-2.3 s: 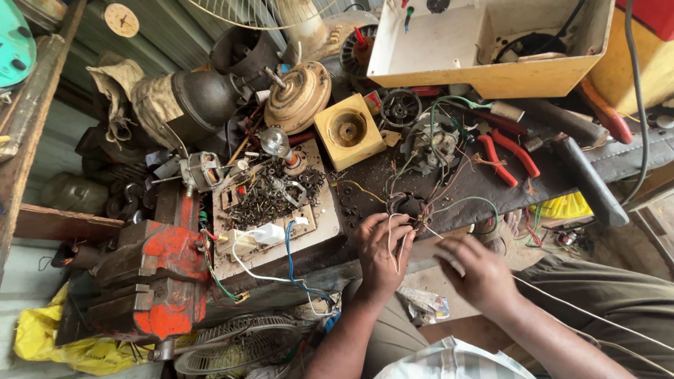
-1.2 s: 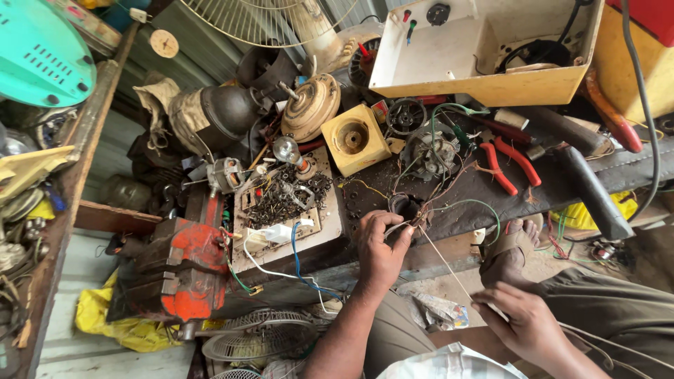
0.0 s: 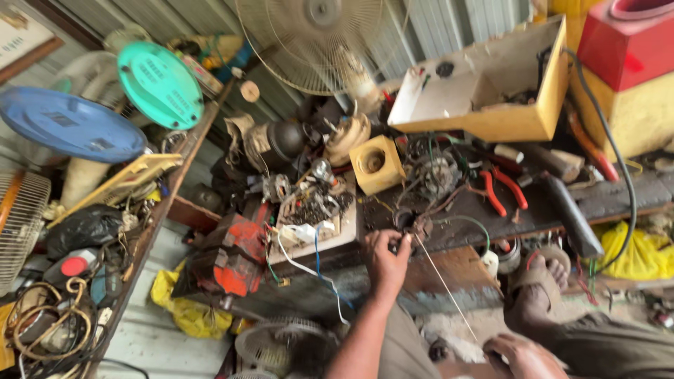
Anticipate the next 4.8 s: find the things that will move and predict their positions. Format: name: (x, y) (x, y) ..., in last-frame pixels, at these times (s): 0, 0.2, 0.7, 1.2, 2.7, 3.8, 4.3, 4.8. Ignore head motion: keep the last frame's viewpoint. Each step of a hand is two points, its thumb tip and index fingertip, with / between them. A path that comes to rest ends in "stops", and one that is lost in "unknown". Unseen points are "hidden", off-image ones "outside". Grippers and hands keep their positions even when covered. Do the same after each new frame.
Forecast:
long white string: (447, 290) (451, 287) (483, 291) (526, 316) (501, 316) (488, 326) (460, 310) (469, 309)
left hand: (408, 237)/(398, 239) (411, 237)/(406, 237) (427, 246)/(421, 241) (431, 249)/(424, 244) (449, 276)/(452, 259) (460, 307)/(458, 290) (456, 302)/(454, 292) (451, 292)/(443, 284)
right hand: (484, 356)/(479, 345) (487, 350)/(482, 338) (507, 359)/(503, 350) outside/(536, 371) (490, 329)/(488, 317) (516, 291)/(492, 274) (458, 301)/(465, 268) (484, 295)/(485, 288)

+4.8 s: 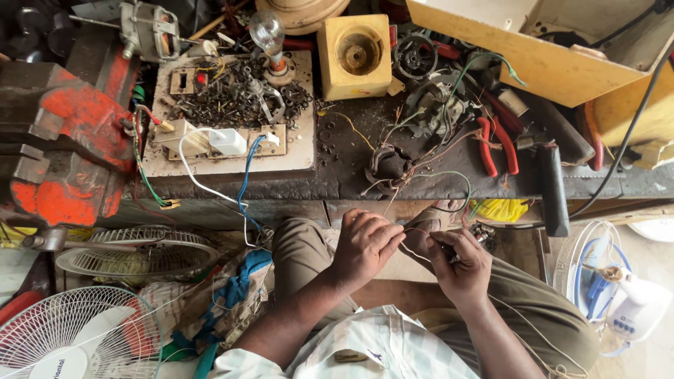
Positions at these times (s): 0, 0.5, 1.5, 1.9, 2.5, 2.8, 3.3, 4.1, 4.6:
long white string: (417, 256) (408, 257) (422, 270) (423, 266) (434, 265) (430, 284) (467, 241) (446, 212) (428, 195)
left hand: (403, 237)/(398, 229) (403, 229)/(395, 225) (413, 259)/(406, 244) (402, 211)/(403, 196) stops
right hand: (431, 242)/(435, 236) (425, 247)/(429, 241) (416, 224)/(413, 223) (425, 236)/(422, 235) (489, 185)/(484, 171) (440, 151)/(432, 141) (426, 160)/(417, 151) (448, 189)/(448, 179) (432, 210)/(434, 194)

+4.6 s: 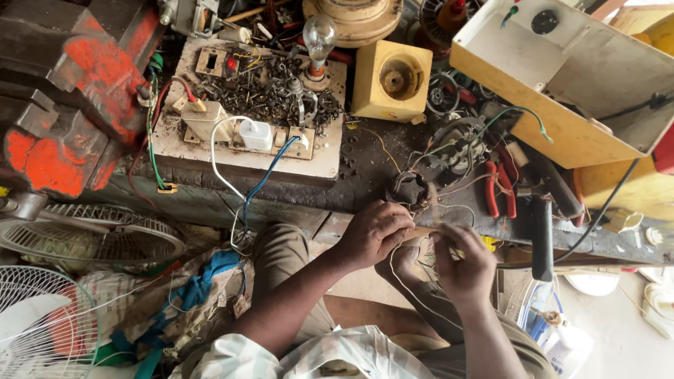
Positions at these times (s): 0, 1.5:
long white string: (434, 226) (436, 282)
right hand: (435, 241)/(439, 226) (462, 257)/(460, 257)

